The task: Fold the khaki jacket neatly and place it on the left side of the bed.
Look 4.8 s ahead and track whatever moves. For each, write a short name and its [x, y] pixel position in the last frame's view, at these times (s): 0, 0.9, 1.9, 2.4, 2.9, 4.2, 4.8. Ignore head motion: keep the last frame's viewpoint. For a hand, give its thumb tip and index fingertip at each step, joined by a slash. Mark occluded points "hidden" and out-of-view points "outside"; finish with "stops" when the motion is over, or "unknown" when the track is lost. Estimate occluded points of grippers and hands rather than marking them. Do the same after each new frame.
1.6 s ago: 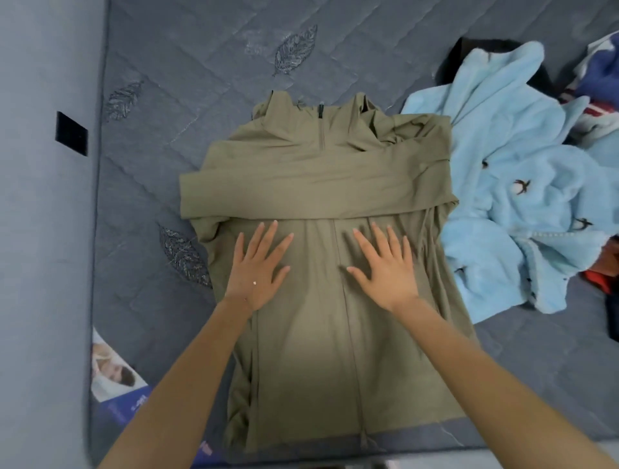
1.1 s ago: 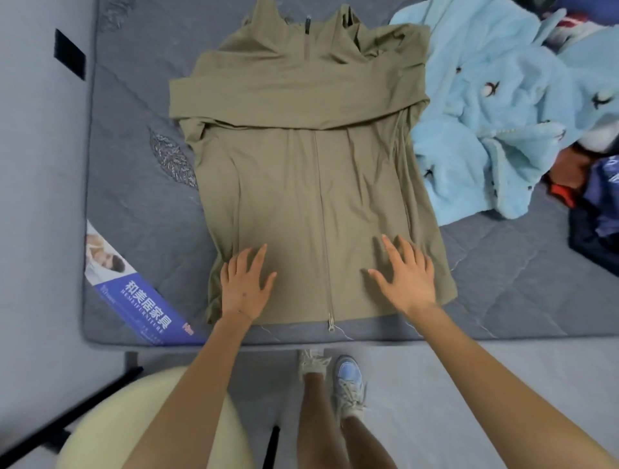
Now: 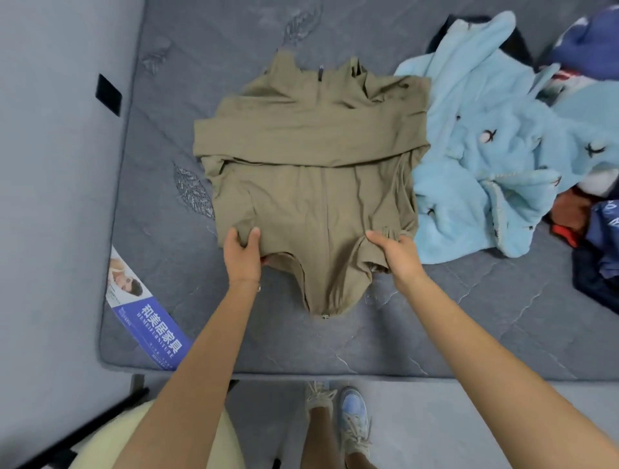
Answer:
khaki hooded jacket: [317, 179] [311, 141] [293, 144] [279, 220] [274, 219] [285, 211] [288, 194]
left hand: [255, 228]/[252, 233] [218, 117]/[206, 115] [204, 150]/[206, 159] [171, 250]/[166, 266] [220, 213]/[202, 192] [256, 137]/[256, 153] [268, 115]/[263, 113]
right hand: [366, 235]/[368, 233] [378, 82]/[399, 79] [374, 141]/[381, 136] [363, 241]/[370, 240] [322, 196]/[342, 168] [333, 131]/[340, 152] [327, 97]/[336, 104]

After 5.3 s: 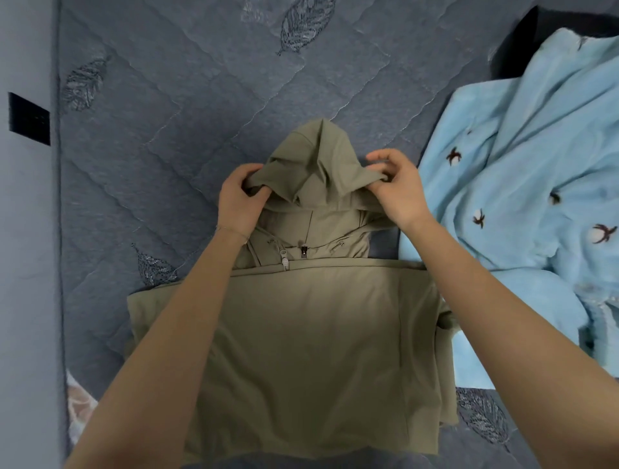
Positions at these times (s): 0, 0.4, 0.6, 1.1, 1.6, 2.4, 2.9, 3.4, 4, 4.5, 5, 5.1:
khaki hooded jacket: [305, 324] [302, 352] [294, 370] [294, 373] [293, 362] [271, 378] [192, 408] [185, 381] [206, 361] [214, 367] [242, 361] [245, 356]
left hand: [268, 188]/[268, 171] [244, 236]/[245, 230] [222, 285]/[227, 279] [249, 386]/[245, 365] [340, 390]/[320, 345] [316, 387]/[309, 353] [130, 406]/[157, 378] [122, 425]/[96, 390] [188, 361]/[157, 333] [158, 363]/[133, 368] [187, 366]/[171, 372] [190, 376]/[151, 372]
right hand: [370, 182]/[367, 165] [354, 260]/[341, 254] [339, 334]/[327, 333] [364, 428]/[350, 400] [410, 372]/[449, 359] [366, 375]/[368, 351] [159, 413]/[157, 367] [196, 385]/[201, 338] [199, 324]/[198, 278] [227, 311]/[241, 289] [273, 329]/[270, 275] [274, 367]/[269, 318]

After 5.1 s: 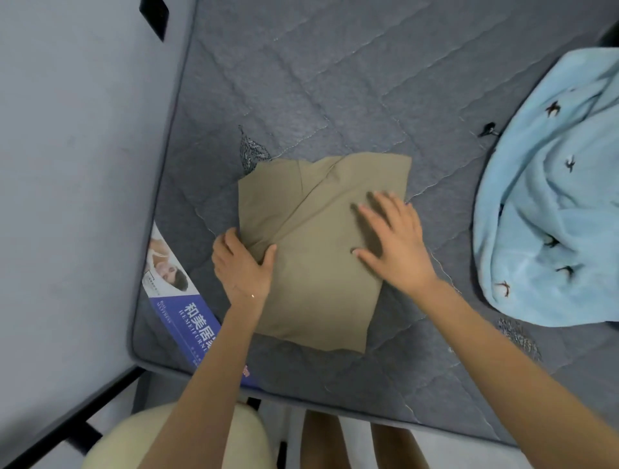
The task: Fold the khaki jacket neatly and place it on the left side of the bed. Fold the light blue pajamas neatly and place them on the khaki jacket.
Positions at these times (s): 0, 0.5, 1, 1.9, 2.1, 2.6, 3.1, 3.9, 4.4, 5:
khaki hooded jacket: [317, 249] [316, 248] [316, 248] [313, 261] [316, 272] [234, 319] [232, 307] [254, 313] stops
left hand: [273, 246]/[238, 236] [325, 312]/[321, 273] [260, 265]/[224, 255] [302, 306]/[299, 313] [285, 312]/[271, 309] [165, 316]/[149, 307] [168, 299]/[148, 280] [586, 398]/[552, 330] outside outside
right hand: [354, 251]/[362, 205] [346, 367]/[333, 294] [359, 277]/[392, 238] [315, 221]/[323, 188] [323, 243]/[322, 225] [277, 327]/[284, 321] [275, 315]/[296, 316] outside outside outside

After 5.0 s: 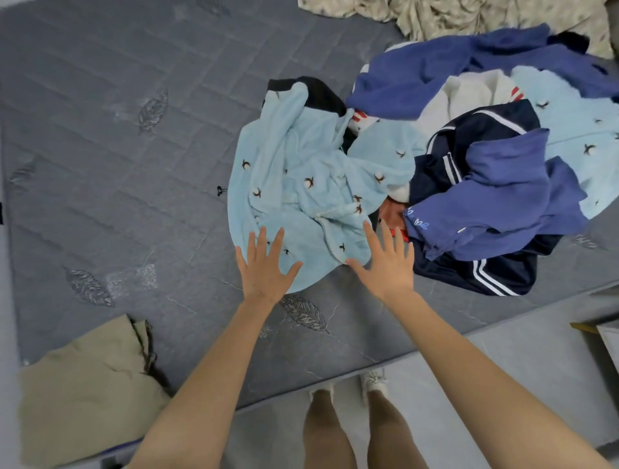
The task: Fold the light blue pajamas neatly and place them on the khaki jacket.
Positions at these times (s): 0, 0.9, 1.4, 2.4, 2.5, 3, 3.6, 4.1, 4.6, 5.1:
light blue fleece pajama top: [309, 184] [299, 187] [301, 189] [296, 202] [290, 199] [265, 196] [242, 219] [232, 244] [213, 245] [204, 237]
left hand: [299, 258]/[279, 226] [310, 264]/[309, 256] [305, 274]/[300, 275] [232, 268]/[236, 247] [226, 252]/[221, 221] [142, 235]/[111, 203] outside/[15, 181] outside outside outside
right hand: [348, 255]/[367, 219] [366, 215]/[351, 196] [354, 225]/[365, 222] [262, 277]/[264, 260] [245, 283]/[243, 259] [173, 233]/[166, 189] unknown

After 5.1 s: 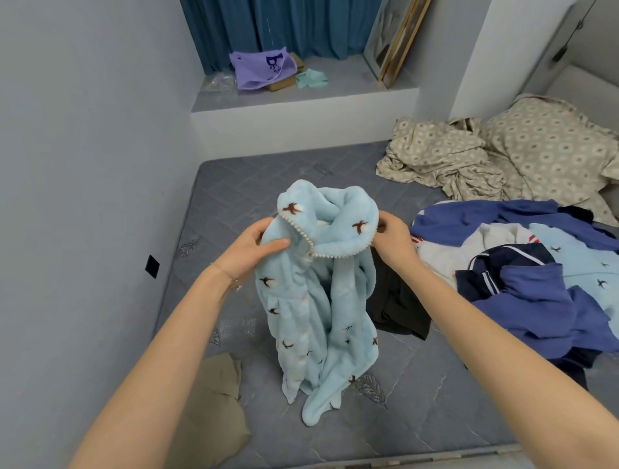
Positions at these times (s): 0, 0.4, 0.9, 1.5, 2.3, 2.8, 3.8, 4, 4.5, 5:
light blue fleece pajama top: [317, 295] [314, 289] [292, 295] [262, 290] [303, 297] [311, 322] [309, 320] [313, 326] [308, 314] [307, 311]
left hand: [296, 240]/[293, 230] [290, 233]/[282, 221] [252, 223]/[233, 223] [179, 288]/[188, 262] [174, 153]/[202, 163] [264, 240]/[260, 243] [249, 313]/[240, 318] [243, 303]/[242, 310] [231, 308]/[236, 309] [252, 303]/[249, 299]
right hand: [364, 230]/[362, 230] [358, 213]/[361, 206] [316, 235]/[337, 220] [317, 203]/[320, 219] [446, 136]/[427, 100] [342, 232]/[340, 231] [327, 296]/[335, 278] [339, 306]/[342, 288] [291, 301]/[291, 287] [247, 285]/[243, 275]

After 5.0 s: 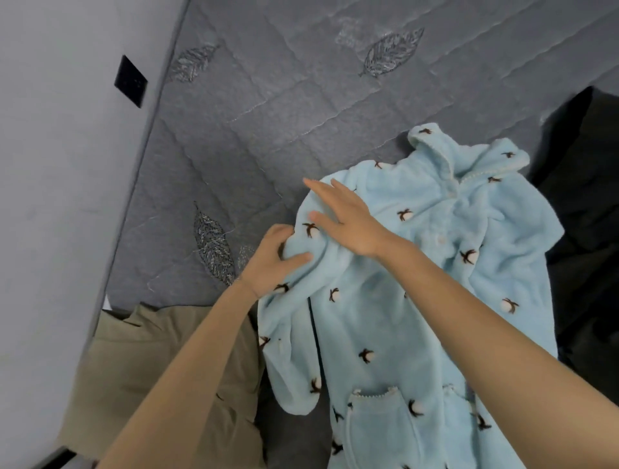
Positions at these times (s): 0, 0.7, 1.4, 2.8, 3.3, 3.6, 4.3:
light blue fleece pajama top: [416, 295] [420, 288] [415, 289] [379, 291] [410, 304] [430, 317] [433, 316]
left hand: [312, 254]/[308, 239] [210, 227]/[210, 234] [193, 260]/[175, 243] [88, 266]/[95, 267] [154, 275]/[146, 260] [226, 267]/[225, 232] [478, 287]/[474, 254]
right hand: [310, 211]/[304, 180] [322, 180]/[325, 179] [318, 177]/[320, 175] [267, 252]/[262, 229] [274, 268]/[276, 239] [324, 278]/[337, 242] [510, 307]/[531, 298]

